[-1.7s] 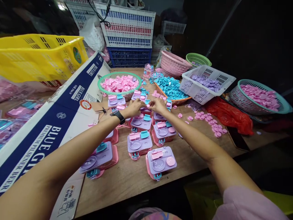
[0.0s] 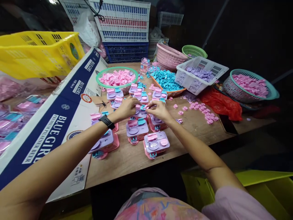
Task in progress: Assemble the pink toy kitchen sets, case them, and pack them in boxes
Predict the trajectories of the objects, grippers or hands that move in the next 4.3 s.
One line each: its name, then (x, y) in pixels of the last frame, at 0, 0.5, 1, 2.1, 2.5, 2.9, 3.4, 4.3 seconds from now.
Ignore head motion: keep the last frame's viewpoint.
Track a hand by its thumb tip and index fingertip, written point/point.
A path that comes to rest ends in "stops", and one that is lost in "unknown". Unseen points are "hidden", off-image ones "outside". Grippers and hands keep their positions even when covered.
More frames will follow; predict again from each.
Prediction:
small round pink lid: hidden hidden hidden hidden (182, 114) (182, 118) (155, 118) (143, 127)
left hand: (133, 108)/(142, 106) (136, 113)/(141, 114) (132, 116)/(144, 113) (135, 115)/(143, 116) (132, 118)/(140, 115) (126, 127)/(133, 123) (134, 130)/(138, 124) (137, 132)/(145, 129)
right hand: (147, 109)/(147, 108) (144, 114)/(142, 116) (144, 113)/(142, 112) (168, 105)/(166, 108) (185, 119)/(180, 115) (179, 118)/(178, 120) (156, 120)/(157, 121) (145, 129)/(142, 130)

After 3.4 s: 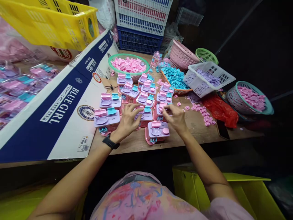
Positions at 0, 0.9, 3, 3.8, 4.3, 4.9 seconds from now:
small round pink lid: (162, 108) (149, 115) stops
handful of round pink lids: hidden hidden (139, 87) hidden hidden (134, 77)
left hand: (141, 115)/(145, 110) (142, 117)/(150, 117) (132, 82)/(135, 80) (124, 79)/(127, 79) (124, 82)/(128, 84) (129, 76)/(131, 74)
right hand: (162, 109)/(163, 111) (150, 116)/(148, 117) (128, 78)/(132, 81) (127, 81)/(131, 78) (129, 82)/(131, 81) (129, 72)/(131, 76)

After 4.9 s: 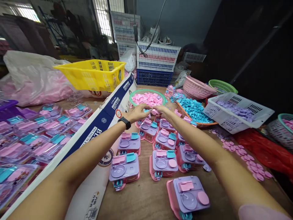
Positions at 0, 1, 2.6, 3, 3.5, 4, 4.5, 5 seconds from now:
handful of round pink lids: (154, 112) hidden hidden (158, 131) hidden hidden hidden hidden
left hand: (150, 113)/(152, 110) (144, 131)/(151, 132) (146, 132)/(152, 135) (157, 134)/(156, 126) (136, 143)/(137, 141) (125, 150)/(138, 146) (125, 152)/(137, 148) (130, 151)/(135, 145)
right hand: (149, 108)/(151, 111) (155, 130)/(155, 131) (151, 127)/(151, 126) (152, 129)/(148, 127) (132, 144)/(138, 142) (133, 143)/(137, 141) (130, 145)/(136, 140) (209, 129)/(204, 131)

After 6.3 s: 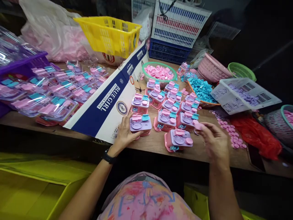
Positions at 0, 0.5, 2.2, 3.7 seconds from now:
small round pink lid: (197, 125) (147, 126) (148, 125) (150, 125)
left hand: (142, 130)/(135, 112) (144, 126)/(137, 113) (145, 123)/(137, 116) (145, 125)/(133, 119)
right hand: (198, 125)/(198, 123) (146, 124)/(147, 126) (144, 125)/(152, 128) (146, 124)/(150, 122)

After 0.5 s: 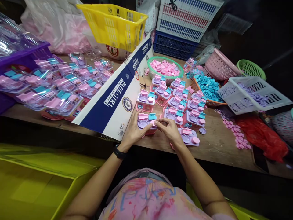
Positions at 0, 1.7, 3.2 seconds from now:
left hand: (151, 123)/(144, 110) (152, 121)/(144, 113) (152, 122)/(139, 116)

